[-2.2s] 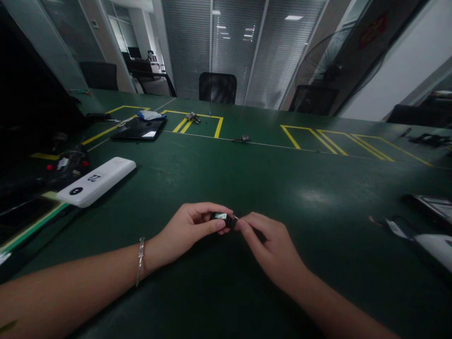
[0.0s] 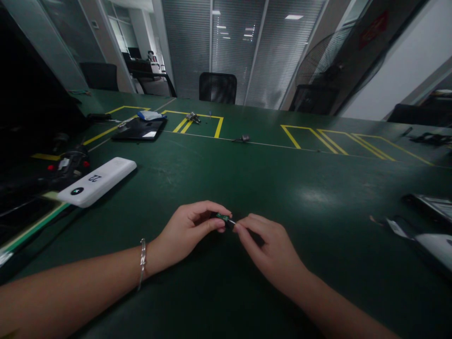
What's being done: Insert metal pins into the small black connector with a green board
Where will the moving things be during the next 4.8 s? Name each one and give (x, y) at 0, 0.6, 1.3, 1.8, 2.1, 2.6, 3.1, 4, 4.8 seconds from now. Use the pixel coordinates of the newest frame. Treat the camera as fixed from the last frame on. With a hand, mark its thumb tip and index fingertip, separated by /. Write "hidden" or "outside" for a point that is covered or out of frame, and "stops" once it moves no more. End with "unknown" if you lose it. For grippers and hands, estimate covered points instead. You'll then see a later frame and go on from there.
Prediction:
small black connector housing: (225, 220) (226, 223) hidden hidden hidden (224, 229) (228, 223) (228, 229) (228, 230)
small green circuit board: (222, 218) (224, 220) (228, 229) (231, 235) (231, 235) (233, 230) (236, 225) (233, 228) (233, 229)
small green-handled screwdriver: (235, 223) (236, 224) (239, 218) (237, 219) (239, 223) (238, 225) (243, 226) (242, 234) (241, 235)
left hand: (224, 224)/(231, 216) (226, 228)/(232, 219) (227, 236)/(234, 243) (223, 230)/(235, 231) (236, 258)/(227, 228) (223, 239)/(234, 222) (228, 241)/(236, 213) (232, 247)/(238, 223) (231, 247)/(239, 223)
right hand: (239, 227)/(234, 238) (238, 227)/(234, 239) (242, 222)/(236, 233) (240, 224)/(234, 232) (241, 236)/(229, 225) (237, 238)/(227, 217) (241, 235)/(241, 204) (238, 238)/(232, 212) (239, 240)/(233, 212)

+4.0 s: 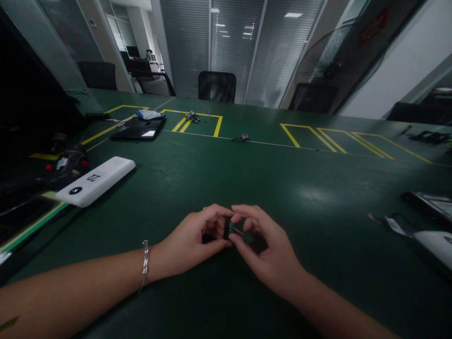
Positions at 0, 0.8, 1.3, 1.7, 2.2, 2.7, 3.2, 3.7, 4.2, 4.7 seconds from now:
small black connector housing: (227, 228) (227, 228) (227, 228) (228, 225) (227, 228) (231, 219) (226, 217) (224, 219) stops
small green circuit board: (232, 227) (232, 227) (231, 228) (230, 227) (227, 230) (228, 220) (225, 220) (222, 220) stops
small green-handled screwdriver: (241, 233) (240, 234) (238, 233) (238, 234) (241, 231) (245, 220) (236, 219) (233, 222) stops
left hand: (231, 245)/(237, 222) (230, 246)/(238, 222) (230, 246)/(237, 223) (232, 236)/(237, 223) (230, 238)/(232, 230) (228, 228)/(236, 216) (223, 219)/(235, 209) (223, 218)/(233, 213) (225, 226)/(236, 219) (226, 228)/(236, 220)
right hand: (237, 237)/(231, 210) (238, 238)/(232, 211) (237, 240)/(229, 213) (236, 241)/(227, 214) (238, 236)/(232, 211) (240, 228)/(236, 207) (239, 225)/(230, 225) (238, 227)/(229, 228) (238, 228)/(229, 232) (237, 229)/(229, 235)

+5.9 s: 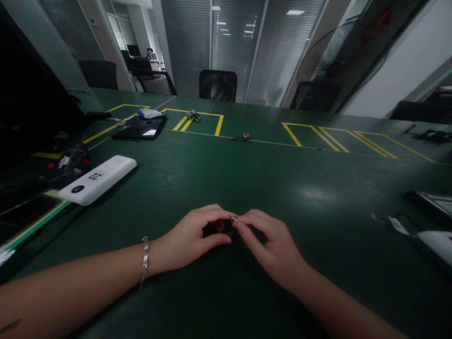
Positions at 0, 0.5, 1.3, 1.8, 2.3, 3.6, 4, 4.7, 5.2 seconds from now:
small black connector housing: (227, 226) (217, 210) (228, 220) (228, 221) (230, 222) hidden hidden (222, 231) (223, 227)
left hand: (229, 238)/(240, 221) (223, 218)/(224, 208) (224, 223)/(230, 214) (225, 224)/(230, 214) (227, 225)/(230, 214) (231, 236)/(240, 237) (239, 268)/(235, 230) (224, 242)/(229, 228) (225, 237)/(229, 223)
right hand: (239, 226)/(232, 232) (241, 224)/(235, 232) (240, 226)/(234, 234) (240, 226)/(235, 236) (241, 225)/(235, 234) (242, 222)/(236, 231) (239, 227)/(233, 228) (238, 239)/(227, 226) (237, 238)/(228, 224)

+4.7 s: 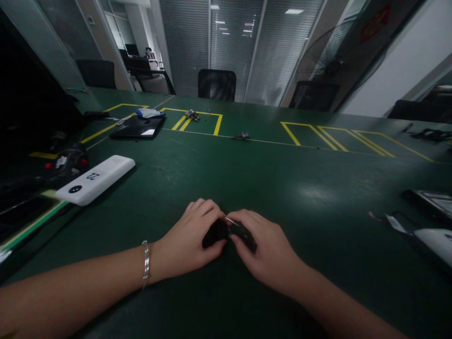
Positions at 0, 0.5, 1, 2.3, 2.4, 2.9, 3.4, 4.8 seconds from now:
small black connector housing: (220, 230) (221, 226) (226, 220) (227, 224) stops
small green circuit board: hidden hidden (234, 219) (233, 224) (233, 224) (231, 224) (230, 224) (224, 225)
left hand: (222, 241)/(228, 227) (224, 236)/(227, 222) (227, 239)/(237, 211) (232, 244)/(235, 216) (231, 244)/(235, 216) (230, 245)/(234, 217) (232, 232)/(234, 218) (230, 236)/(232, 224)
right hand: (236, 238)/(225, 225) (235, 237)/(226, 223) (240, 227)/(235, 207) (240, 233)/(233, 215) (240, 233)/(233, 215) (238, 233)/(232, 217) (235, 236)/(230, 221) (240, 230)/(230, 219)

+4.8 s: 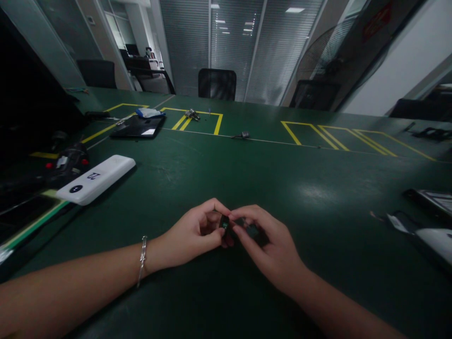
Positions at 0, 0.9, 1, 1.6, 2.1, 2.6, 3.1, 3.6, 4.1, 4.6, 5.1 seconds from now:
small black connector housing: (225, 224) (228, 233) (228, 232) (230, 221) (224, 217) (218, 210) (219, 215) (219, 216) (221, 216) (227, 215) (223, 221)
small green circuit board: (225, 225) hidden hidden (228, 226) (224, 217) (220, 210) (219, 214) (219, 214) (221, 216) (225, 215) (228, 222)
small green-handled screwdriver: (245, 225) (242, 227) (243, 226) (247, 218) (249, 216) (237, 218) (235, 221) (235, 221) (235, 221) (241, 214) (241, 214)
left hand: (230, 235)/(233, 223) (227, 245)/(241, 233) (226, 245)/(241, 233) (226, 230)/(239, 215) (226, 224)/(234, 214) (222, 217)/(229, 208) (224, 223)/(231, 214) (226, 223)/(231, 214) (226, 224)/(232, 215) (223, 210)/(235, 209) (228, 228)/(229, 215)
right hand: (240, 230)/(230, 218) (237, 235)/(230, 226) (237, 235)/(230, 228) (237, 228)/(231, 211) (237, 224)/(233, 217) (238, 222)/(232, 229) (238, 226)/(230, 229) (237, 225)/(230, 232) (237, 226)/(229, 232) (240, 219)/(229, 224) (242, 218)/(230, 223)

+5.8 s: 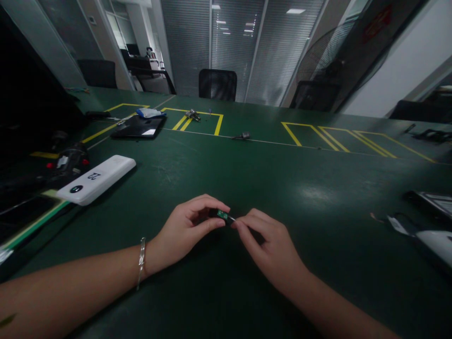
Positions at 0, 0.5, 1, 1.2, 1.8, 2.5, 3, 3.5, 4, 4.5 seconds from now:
small black connector housing: (222, 217) (225, 220) (219, 215) (219, 218) (221, 228) (222, 239) (226, 220) (228, 226) stops
small green circuit board: (222, 215) (222, 218) (220, 214) hidden hidden hidden (239, 219) (233, 226) stops
small green-handled screwdriver: (236, 221) (236, 223) (239, 217) (241, 216) (239, 217) (235, 229) (252, 219) (245, 233) (244, 236) (241, 239)
left hand: (223, 222)/(230, 212) (226, 227)/(232, 216) (224, 222)/(230, 216) (230, 242)/(235, 239) (229, 240)/(235, 242) (228, 252)/(229, 237) (225, 236)/(232, 212) (229, 242)/(236, 219) stops
right hand: (240, 223)/(232, 232) (237, 226)/(231, 236) (241, 221)/(234, 232) (243, 219)/(235, 229) (242, 221)/(235, 231) (242, 243)/(235, 242) (242, 229)/(247, 230) (238, 236)/(242, 237) (241, 238)/(240, 234) (242, 241)/(235, 233)

